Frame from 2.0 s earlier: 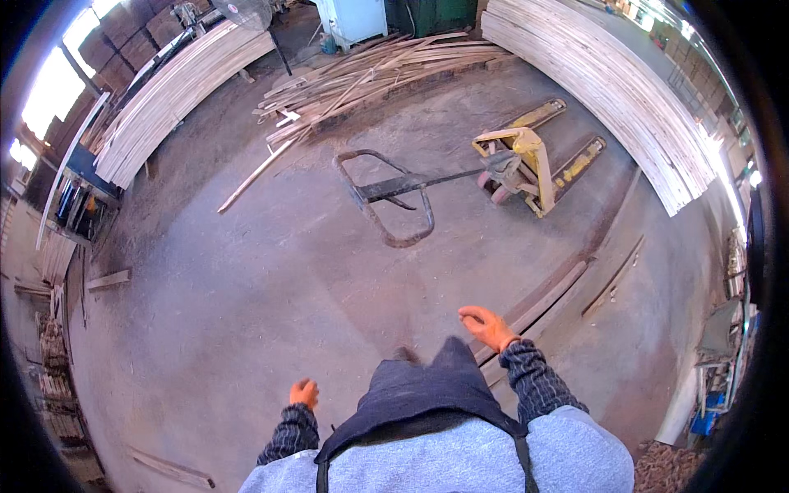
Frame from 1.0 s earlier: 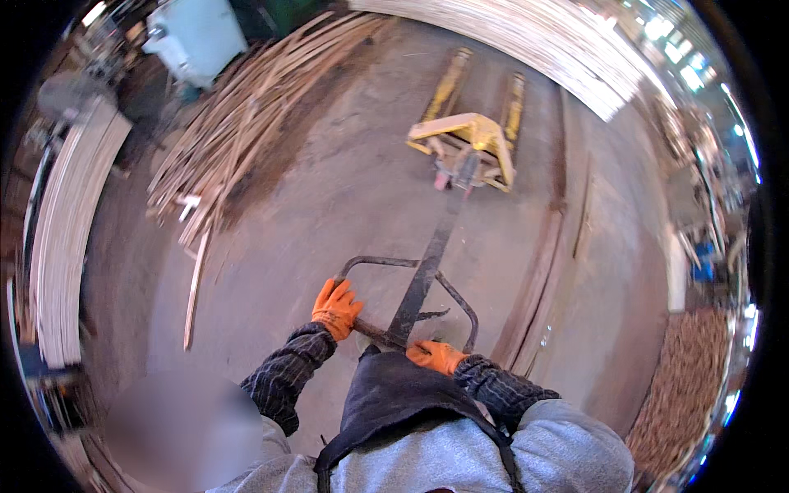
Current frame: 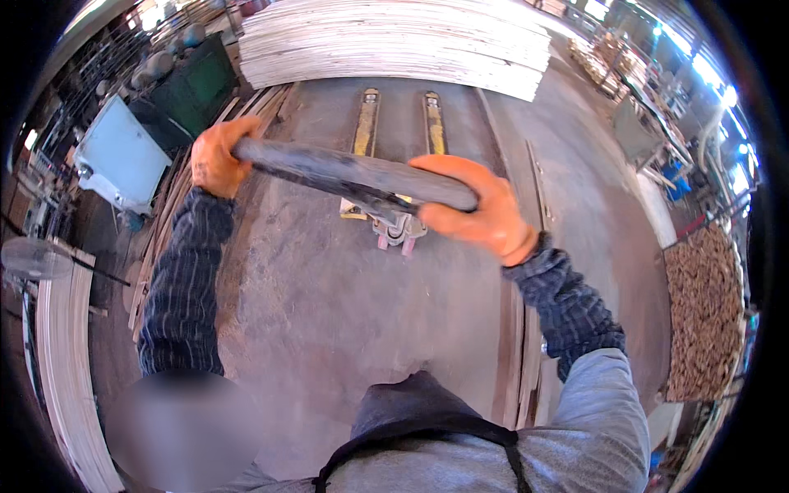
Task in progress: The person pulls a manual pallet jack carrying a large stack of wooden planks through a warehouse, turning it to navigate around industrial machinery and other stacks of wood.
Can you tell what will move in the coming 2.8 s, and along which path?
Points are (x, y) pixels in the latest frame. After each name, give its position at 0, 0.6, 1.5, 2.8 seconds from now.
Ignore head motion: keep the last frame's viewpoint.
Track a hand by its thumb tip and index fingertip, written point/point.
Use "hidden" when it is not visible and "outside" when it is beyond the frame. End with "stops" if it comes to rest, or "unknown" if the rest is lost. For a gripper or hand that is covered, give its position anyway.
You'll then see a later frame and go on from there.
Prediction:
yellow manual pallet jack: (394, 212) (358, 172) (389, 160) (429, 140)
left hand: (248, 148)/(254, 123) (262, 75)/(266, 58) (392, 1)/outside (404, 6)/(397, 1)
right hand: (431, 215)/(422, 170) (328, 111)/(325, 70) (446, 23)/(462, 14) (495, 23)/(498, 23)

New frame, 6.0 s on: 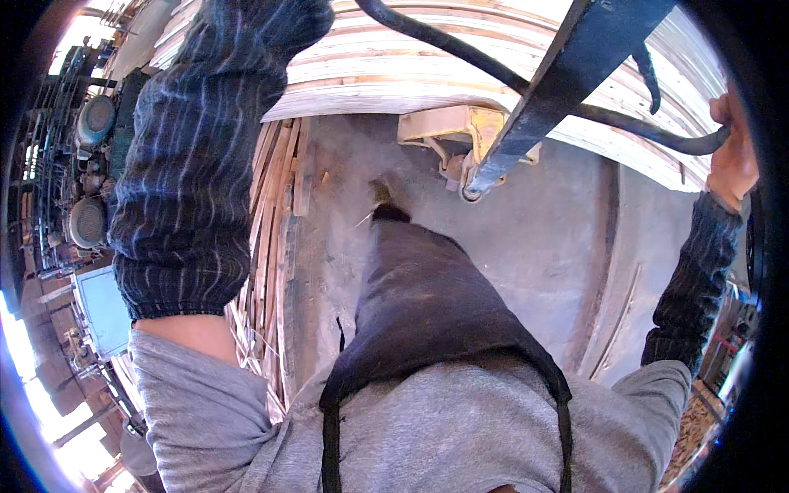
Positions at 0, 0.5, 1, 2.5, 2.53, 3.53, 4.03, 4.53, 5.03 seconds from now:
yellow manual pallet jack: hidden (486, 144) (486, 158) (483, 149) (487, 149) (434, 299) (475, 334) (497, 358) (460, 390)

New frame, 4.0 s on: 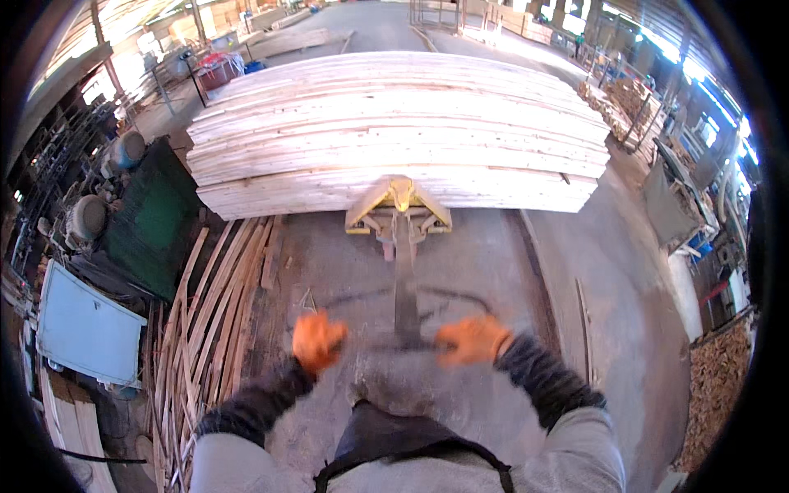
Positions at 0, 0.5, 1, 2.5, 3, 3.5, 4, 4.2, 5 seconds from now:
yellow manual pallet jack: (402, 224) (423, 234) (400, 234) (410, 215) (393, 216) (392, 219) (392, 222) (386, 225) (393, 223)
left hand: (336, 342)/(341, 333) (371, 359)/(372, 346) (359, 307)/(360, 287) (334, 369)/(335, 366) (335, 381)/(339, 374) (327, 402)/(328, 376) (332, 415)/(299, 391) (318, 415)/(281, 391) (312, 411)/(275, 387)
right hand: (441, 362)/(445, 343) (468, 361)/(464, 335) (469, 302)/(467, 274) (427, 389)/(415, 375) (420, 404)/(414, 389) (418, 410)/(422, 399) (427, 403)/(426, 388) (435, 379)/(435, 362) (453, 346)/(449, 320)

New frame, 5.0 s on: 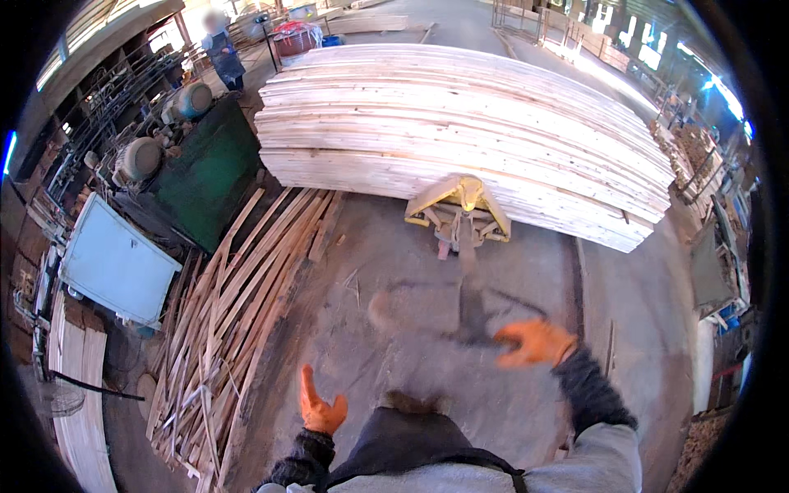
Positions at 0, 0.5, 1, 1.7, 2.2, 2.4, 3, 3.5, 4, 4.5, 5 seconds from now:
left hand: (337, 396)/(305, 366) (330, 382)/(298, 354) (377, 354)/(350, 315) (412, 348)/(414, 337) (416, 343)/(409, 330) (391, 394)/(388, 387) (386, 403)/(384, 394) (390, 388)/(388, 378) (400, 367)/(402, 353) (401, 388)/(394, 381) (391, 407)/(392, 397)
right hand: (497, 363)/(497, 335) (507, 345)/(509, 322) (497, 359)/(502, 343) (509, 374)/(504, 354) (511, 368)/(508, 348) (463, 420)/(465, 410) (457, 424)/(461, 406) (491, 410)/(480, 392) (486, 386)/(485, 375) (483, 406)/(481, 387) (461, 426)/(462, 414)

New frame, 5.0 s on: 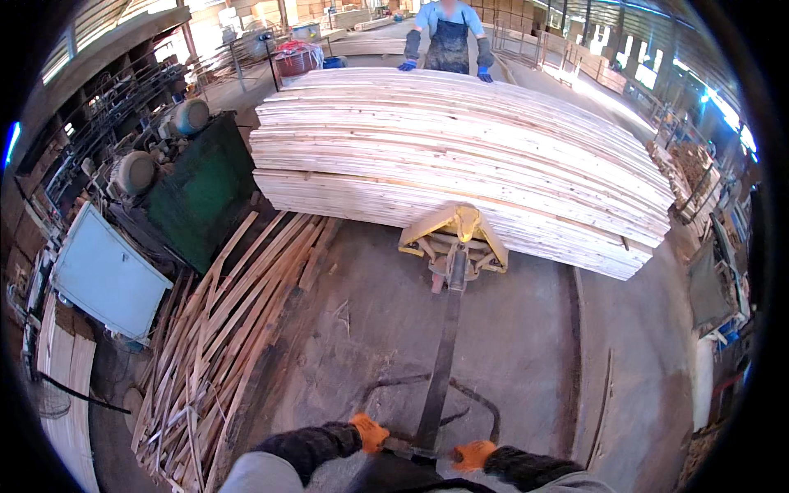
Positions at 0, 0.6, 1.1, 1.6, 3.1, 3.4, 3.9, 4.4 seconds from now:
left hand: (378, 444)/(381, 435) (378, 449)/(381, 442) (375, 448)/(375, 436) (396, 435)/(389, 422) (385, 448)/(383, 438) (376, 455)/(376, 449) (377, 454)/(377, 442) (374, 448)/(369, 445)
right hand: (451, 466)/(453, 453) (444, 470)/(453, 458) (447, 466)/(457, 453) (485, 445)/(477, 425) (466, 465)/(472, 449) (438, 471)/(446, 461) (449, 469)/(455, 451) (446, 466)/(455, 453)

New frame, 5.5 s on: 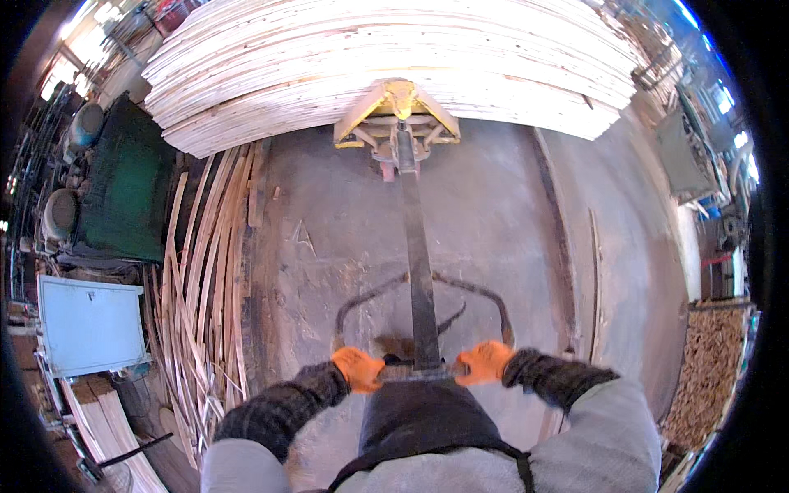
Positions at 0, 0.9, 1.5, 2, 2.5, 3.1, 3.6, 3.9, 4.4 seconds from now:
yellow manual pallet jack: (404, 141) (400, 141) (401, 139) (404, 143) (398, 143) (403, 146) (406, 154) (405, 155) (410, 172)
left hand: (380, 381)/(372, 371) (380, 380)/(376, 371) (381, 378)/(378, 369) (378, 386)/(376, 378) (375, 386)/(371, 374) (382, 388)/(380, 382) (377, 399)/(370, 389) (382, 401)/(376, 396) (378, 419)/(370, 407)
right hand: (459, 380)/(463, 359) (459, 384)/(465, 363) (450, 380)/(457, 365) (449, 390)/(455, 375) (460, 387)/(466, 368) (446, 390)/(453, 379) (456, 401)/(458, 384) (446, 404)/(447, 393) (459, 418)/(463, 399)

